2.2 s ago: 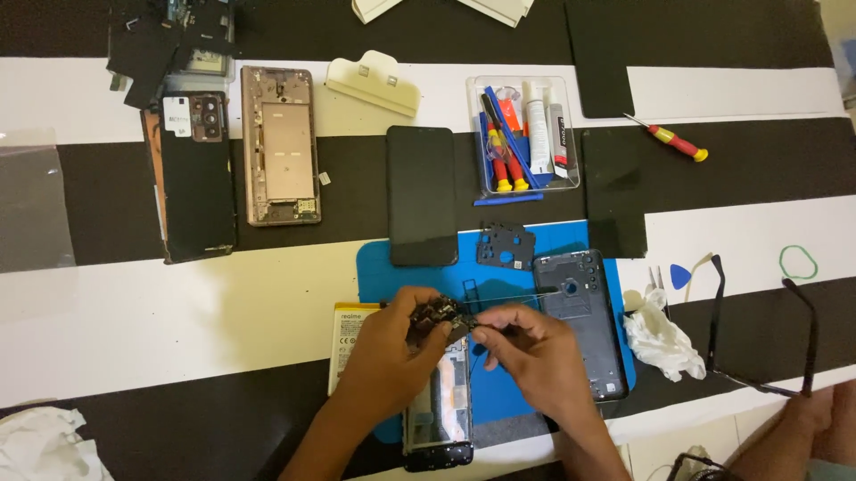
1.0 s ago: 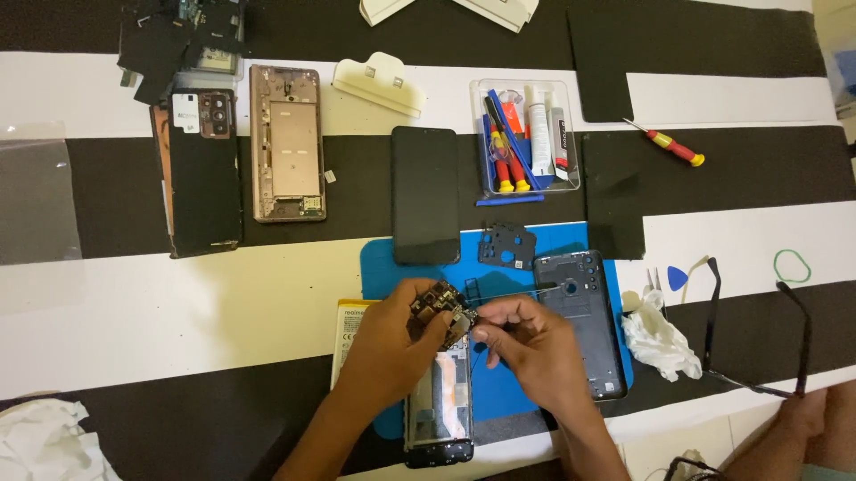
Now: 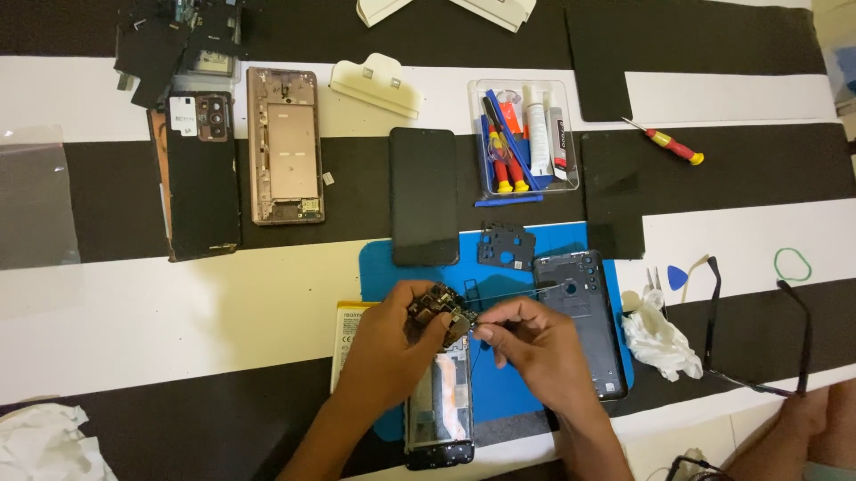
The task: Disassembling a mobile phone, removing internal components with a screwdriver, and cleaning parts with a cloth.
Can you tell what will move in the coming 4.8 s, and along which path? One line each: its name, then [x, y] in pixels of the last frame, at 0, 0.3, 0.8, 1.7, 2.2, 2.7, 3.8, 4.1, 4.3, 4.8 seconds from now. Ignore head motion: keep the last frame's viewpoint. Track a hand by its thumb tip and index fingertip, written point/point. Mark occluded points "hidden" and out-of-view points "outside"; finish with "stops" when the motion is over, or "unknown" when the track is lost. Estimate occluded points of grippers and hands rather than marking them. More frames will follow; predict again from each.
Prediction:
small phone motherboard: [440, 313] [432, 308] [418, 304] [432, 322] [436, 325] stops
left hand: [444, 322]/[436, 297] [433, 315]/[427, 290] [419, 312]/[415, 288] [434, 331]/[434, 321] [440, 334]/[437, 328] stops

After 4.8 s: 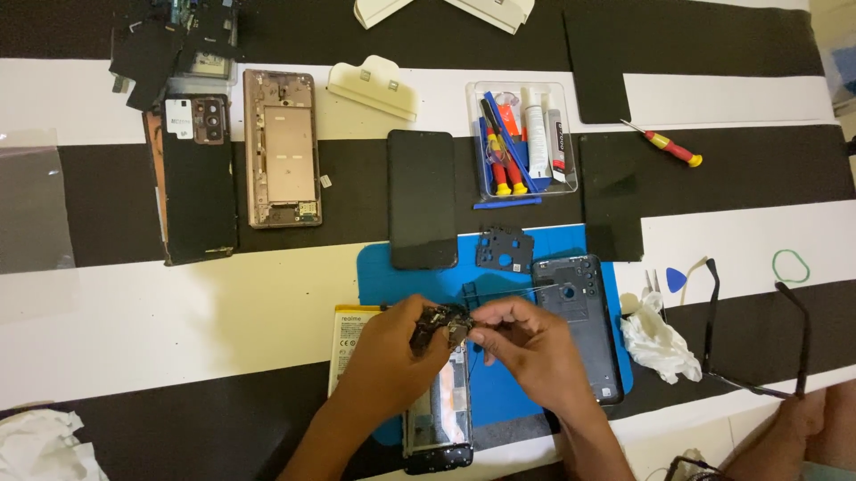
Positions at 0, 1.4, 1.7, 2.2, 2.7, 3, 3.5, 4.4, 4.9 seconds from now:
left hand: [444, 339]/[435, 329] [442, 338]/[436, 332] [442, 339]/[436, 332] [443, 337]/[435, 330] [443, 338]/[438, 326] [446, 342]/[442, 324] [448, 346]/[443, 324] [465, 340]/[453, 323] [468, 346]/[458, 328]

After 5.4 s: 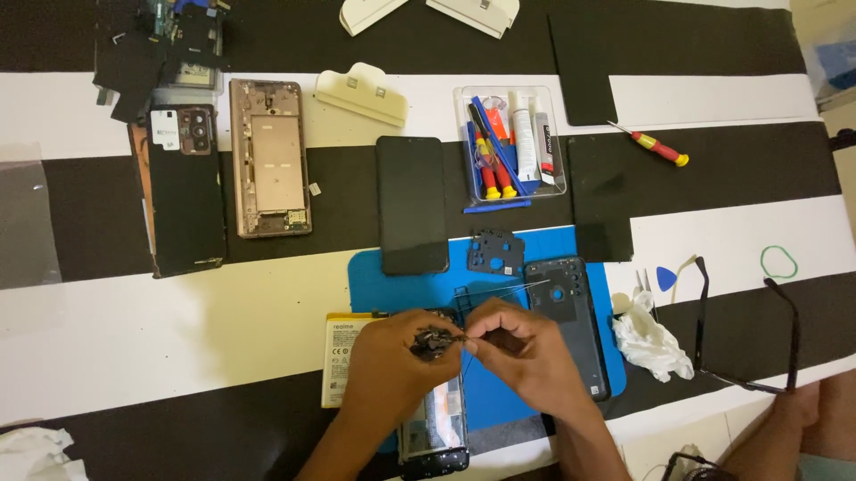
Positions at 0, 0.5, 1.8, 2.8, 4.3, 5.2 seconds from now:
small phone motherboard: [432, 342] [428, 341] [429, 339] [424, 327] [406, 344] [406, 344]
crumpled white cloth: [650, 342] [650, 342] [650, 342] [650, 342] [479, 390] [465, 385]
left hand: [460, 353]/[454, 339] [453, 354]/[454, 337] [454, 355]/[448, 334] [434, 336]/[387, 258] [472, 409]/[445, 326] [434, 349]/[454, 266]
right hand: [466, 352]/[468, 344] [466, 350]/[467, 344] [464, 351]/[464, 341] [470, 346]/[470, 319] [565, 360]/[478, 312] [535, 316]/[564, 255]

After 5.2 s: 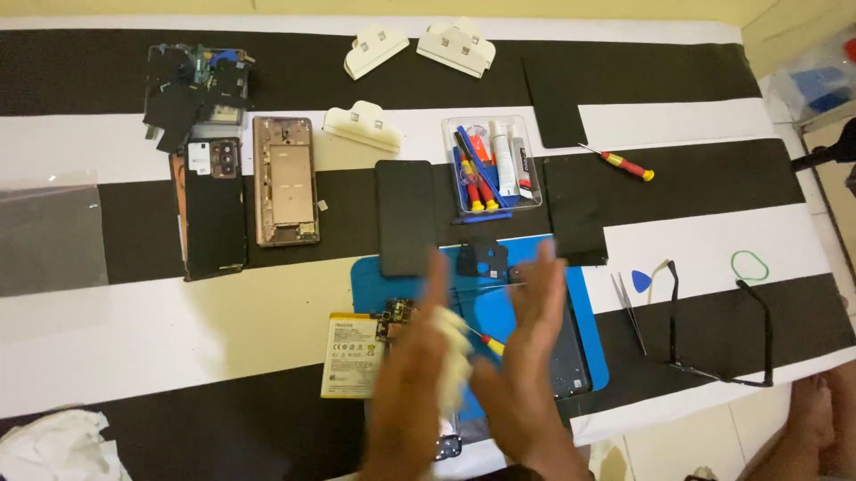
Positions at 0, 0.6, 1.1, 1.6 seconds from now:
crumpled white cloth: [452, 363] [471, 383] [440, 364] [421, 303]
left hand: [421, 319]/[439, 260] [457, 337]/[444, 314] [410, 337]/[431, 283] [431, 297]/[423, 261]
right hand: [509, 301]/[533, 252] [506, 325]/[499, 288] [665, 391]/[554, 285] [585, 381]/[491, 275]

